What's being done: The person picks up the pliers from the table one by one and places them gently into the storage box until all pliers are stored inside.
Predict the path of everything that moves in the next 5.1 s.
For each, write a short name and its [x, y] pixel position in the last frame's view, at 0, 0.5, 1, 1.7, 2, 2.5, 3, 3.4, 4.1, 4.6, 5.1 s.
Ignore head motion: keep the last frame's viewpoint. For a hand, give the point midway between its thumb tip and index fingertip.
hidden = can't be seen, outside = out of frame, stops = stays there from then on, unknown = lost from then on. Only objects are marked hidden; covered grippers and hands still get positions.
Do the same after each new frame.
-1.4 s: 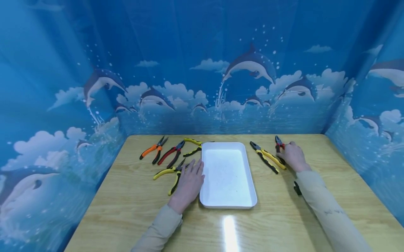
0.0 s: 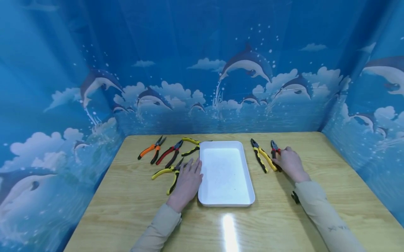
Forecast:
red and black combination pliers: [276, 150] [275, 151] [274, 153] [274, 156] [274, 157] [274, 162] [274, 164] [274, 164] [274, 165] [277, 158] [270, 154]
right hand: [278, 161] [276, 163] [277, 164] [277, 166] [277, 169] [277, 174] [277, 177] [276, 175] [278, 173] [280, 166] [273, 163]

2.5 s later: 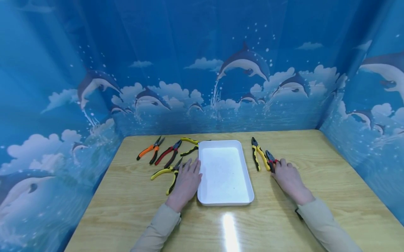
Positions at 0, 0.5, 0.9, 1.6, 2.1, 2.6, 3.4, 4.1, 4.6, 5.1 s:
red and black combination pliers: [272, 160] [272, 163] [272, 163] [273, 164] [275, 157] [269, 153] [238, 149] [214, 152] [211, 155] [208, 157]
right hand: [275, 172] [275, 175] [275, 174] [277, 171] [278, 165] [272, 161] [242, 157] [217, 157] [213, 159] [210, 164]

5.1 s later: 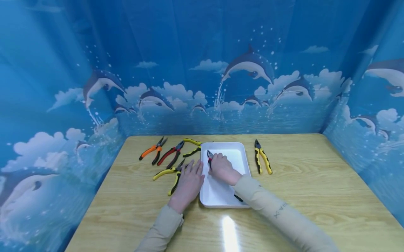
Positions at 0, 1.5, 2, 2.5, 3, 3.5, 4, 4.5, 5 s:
right hand: [213, 166] [220, 178] [216, 178] [219, 157] [241, 143] [258, 147] [258, 153] stops

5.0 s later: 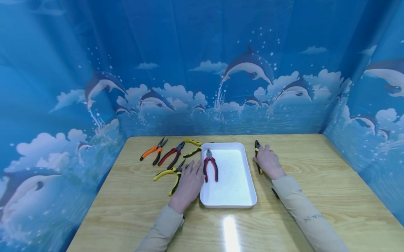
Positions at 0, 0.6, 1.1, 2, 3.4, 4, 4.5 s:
yellow and black combination pliers: [258, 149] [258, 150] [257, 151] [258, 156] [258, 160] stops
right hand: [258, 156] [258, 157] [257, 155] [257, 162] [257, 169] [259, 168] [260, 164]

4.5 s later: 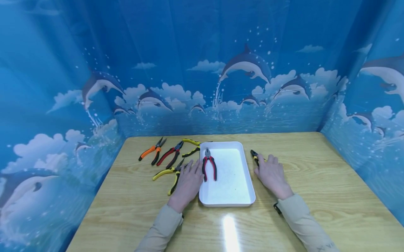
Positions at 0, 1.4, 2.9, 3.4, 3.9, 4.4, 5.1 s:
yellow and black combination pliers: [256, 158] [253, 149] [229, 156] [229, 158] [226, 161] [222, 158] [221, 159]
right hand: [258, 162] [256, 154] [233, 162] [233, 164] [230, 169] [224, 169] [222, 167]

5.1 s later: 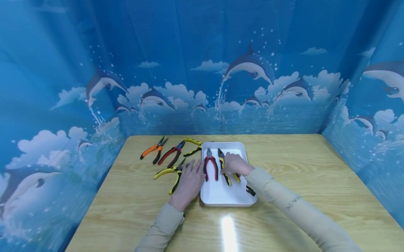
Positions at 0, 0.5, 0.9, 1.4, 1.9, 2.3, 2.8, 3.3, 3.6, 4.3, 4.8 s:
right hand: [223, 167] [223, 165] [224, 158] [239, 157] [245, 160] [246, 164] stops

